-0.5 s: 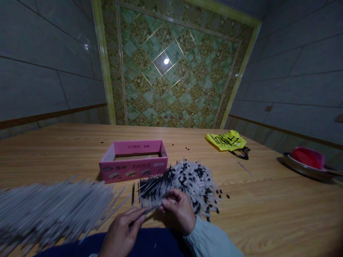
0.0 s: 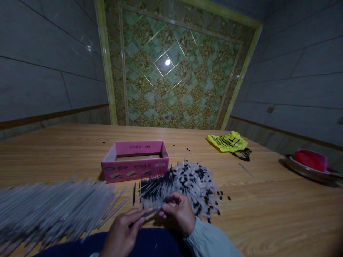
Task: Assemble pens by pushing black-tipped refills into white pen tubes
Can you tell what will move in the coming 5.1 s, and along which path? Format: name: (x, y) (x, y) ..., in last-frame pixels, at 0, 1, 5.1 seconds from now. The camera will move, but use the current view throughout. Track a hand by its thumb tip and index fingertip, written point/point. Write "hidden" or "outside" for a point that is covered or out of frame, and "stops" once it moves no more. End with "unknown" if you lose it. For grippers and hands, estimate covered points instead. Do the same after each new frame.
assembled white pen: (152, 211) (148, 154) hidden
left hand: (146, 217)/(153, 210) (118, 207)/(121, 202) unknown
right hand: (161, 205)/(166, 202) (150, 151)/(151, 150) (147, 143)/(153, 145)

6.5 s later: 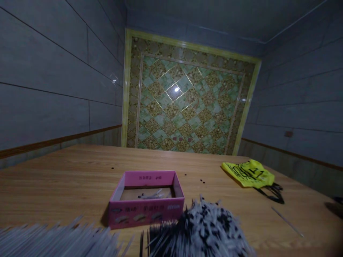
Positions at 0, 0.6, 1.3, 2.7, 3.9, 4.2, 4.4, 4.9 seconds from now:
assembled white pen: hidden outside outside outside (153, 194) hidden hidden hidden
white pen tube: hidden hidden outside outside outside outside outside (122, 253)

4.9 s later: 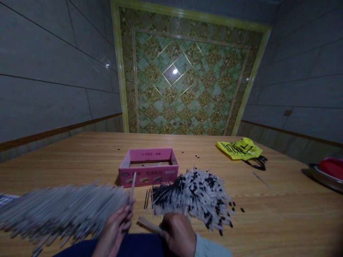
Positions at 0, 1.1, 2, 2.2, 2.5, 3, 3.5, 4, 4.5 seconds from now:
white pen tube: (132, 194) (151, 217) (139, 209) (134, 207) stops
black-tipped refill: hidden hidden (180, 213) (155, 220) (156, 217) (157, 219) hidden hidden hidden
left hand: (132, 209)/(134, 205) (152, 224)/(154, 224) (143, 213)/(142, 208) (136, 213)/(136, 205) (133, 212)/(135, 204) (142, 210)/(142, 210) (141, 211)/(137, 209) stops
right hand: (165, 234)/(164, 231) (177, 205)/(175, 205) (180, 218)/(180, 224) (175, 233)/(177, 238) (178, 231)/(181, 235) (173, 229)/(178, 235) (170, 219)/(169, 221) (190, 198)/(189, 196) (188, 208)/(192, 203)

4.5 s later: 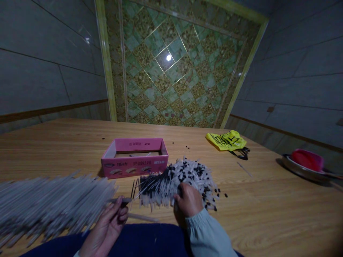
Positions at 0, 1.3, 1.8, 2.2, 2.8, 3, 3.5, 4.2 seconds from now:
white pen tube: (119, 201) (119, 201) (118, 200) (118, 201) (119, 200) (119, 200) (123, 202) (129, 204)
small pen tip cap: hidden hidden hidden hidden hidden (171, 210) (155, 208) (150, 213)
left hand: (124, 202)/(123, 201) (124, 202)/(122, 201) (124, 202)/(123, 201) (124, 201)/(123, 201) (126, 202)/(123, 202) (126, 201)/(123, 202) (131, 202)/(131, 204) (137, 204)/(135, 202)
right hand: (176, 195)/(180, 190) (182, 194)/(181, 194) (182, 200)/(179, 196) (181, 203)/(177, 200) (177, 206)/(174, 204) (175, 208)/(173, 205) (158, 205)/(160, 203) (149, 217)/(152, 210)

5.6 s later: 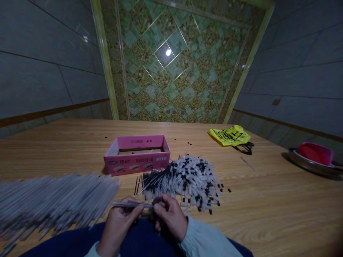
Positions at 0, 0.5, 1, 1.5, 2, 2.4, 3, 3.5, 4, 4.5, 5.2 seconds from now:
white pen tube: (133, 205) (134, 205) (134, 204) (135, 205) (135, 204) (134, 198) (135, 201) (151, 201) (150, 203) (148, 208) (151, 210)
small pen end cap: hidden hidden hidden hidden hidden hidden hidden (172, 185) (165, 192) (164, 199) hidden
left hand: (145, 205)/(142, 208) (146, 206)/(143, 208) (145, 205)/(143, 206) (145, 206)/(143, 205) (143, 205)/(142, 203) (138, 199)/(141, 197) (136, 199)/(142, 192) (147, 206)/(150, 199) (148, 207)/(152, 205) (149, 210)/(151, 209) (146, 215)/(150, 210)
right hand: (154, 205)/(154, 209) (156, 202)/(155, 217) (154, 205)/(154, 216) (155, 205)/(153, 219) (153, 209)/(153, 214) (159, 200)/(161, 208) (182, 192)/(178, 188) (171, 186)/(173, 185) (164, 194)/(164, 191) (165, 196)/(162, 203) (164, 196)/(173, 208)

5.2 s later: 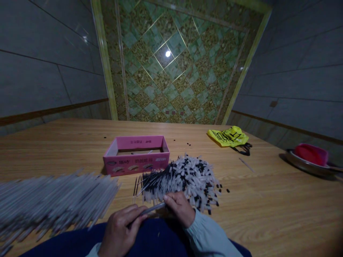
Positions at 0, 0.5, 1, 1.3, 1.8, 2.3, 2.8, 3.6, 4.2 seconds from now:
white pen tube: (150, 210) (150, 189) (149, 150) hidden hidden hidden hidden hidden hidden
white pen tube: hidden hidden (115, 197) (117, 196) (128, 196) (134, 199) (135, 200) (127, 197) (132, 193)
left hand: (145, 215)/(149, 211) (129, 200)/(132, 192) (105, 209)/(108, 201) (106, 206)/(110, 201) (136, 198)/(135, 197) (140, 200)/(139, 200) (142, 201)/(140, 202) (133, 198)/(132, 195) (136, 198)/(139, 193)
right hand: (163, 196)/(172, 208) (170, 184)/(169, 183) (153, 148)/(152, 146) (150, 150)/(150, 152) (172, 175)/(169, 174) (182, 195)/(178, 194) (165, 196)/(160, 193) (167, 201)/(163, 199) (177, 202)/(175, 199)

